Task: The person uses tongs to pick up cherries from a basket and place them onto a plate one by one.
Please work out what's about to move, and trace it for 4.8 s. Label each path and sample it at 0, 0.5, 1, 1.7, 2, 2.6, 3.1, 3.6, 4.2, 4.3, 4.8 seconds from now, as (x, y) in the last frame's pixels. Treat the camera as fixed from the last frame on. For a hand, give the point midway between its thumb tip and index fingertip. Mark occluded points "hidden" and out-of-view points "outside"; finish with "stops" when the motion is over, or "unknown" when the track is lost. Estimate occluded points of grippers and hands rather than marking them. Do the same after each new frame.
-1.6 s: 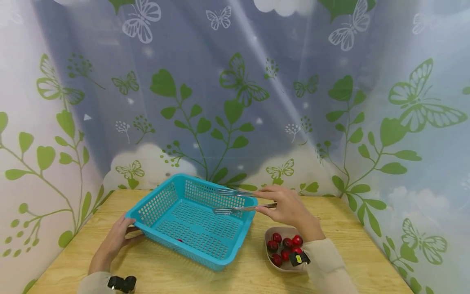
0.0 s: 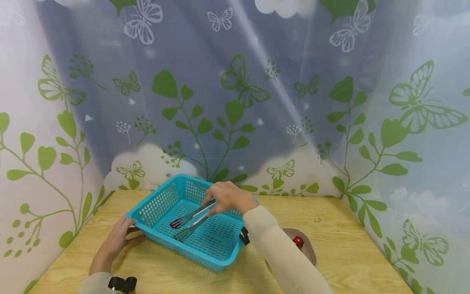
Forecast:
metal tongs: (194, 219) (192, 224) (192, 219) (201, 203) (208, 201) (229, 198) (244, 204) (254, 208) (266, 212) (270, 213) (288, 220)
red cherry: (180, 241) (177, 237) (173, 232) (175, 214) (182, 210) (201, 203) (215, 207) (224, 211) (235, 214) (239, 215) (256, 221)
right hand: (206, 209) (203, 215) (203, 209) (213, 196) (222, 195) (241, 193) (254, 199) (264, 204) (275, 208) (279, 209) (296, 216)

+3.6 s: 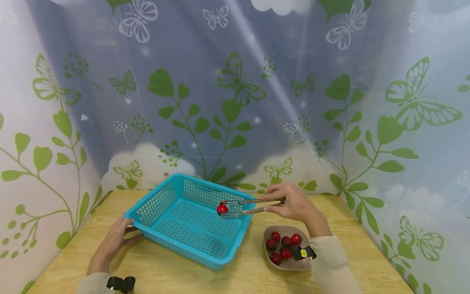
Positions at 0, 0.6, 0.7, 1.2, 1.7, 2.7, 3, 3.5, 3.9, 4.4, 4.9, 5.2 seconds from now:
metal tongs: (252, 207) (264, 211) (268, 211) (286, 218) (302, 222) (306, 236) (305, 236) (307, 218) (318, 211) (321, 218) (321, 222) (321, 223)
red cherry: (222, 210) (233, 212) (237, 213) (253, 219) (271, 222) (277, 237) (278, 240) (282, 249) stops
right hand: (261, 202) (272, 207) (276, 208) (293, 214) (309, 219) (312, 231) (311, 232) (312, 216) (322, 211) (326, 219) (327, 223) (327, 225)

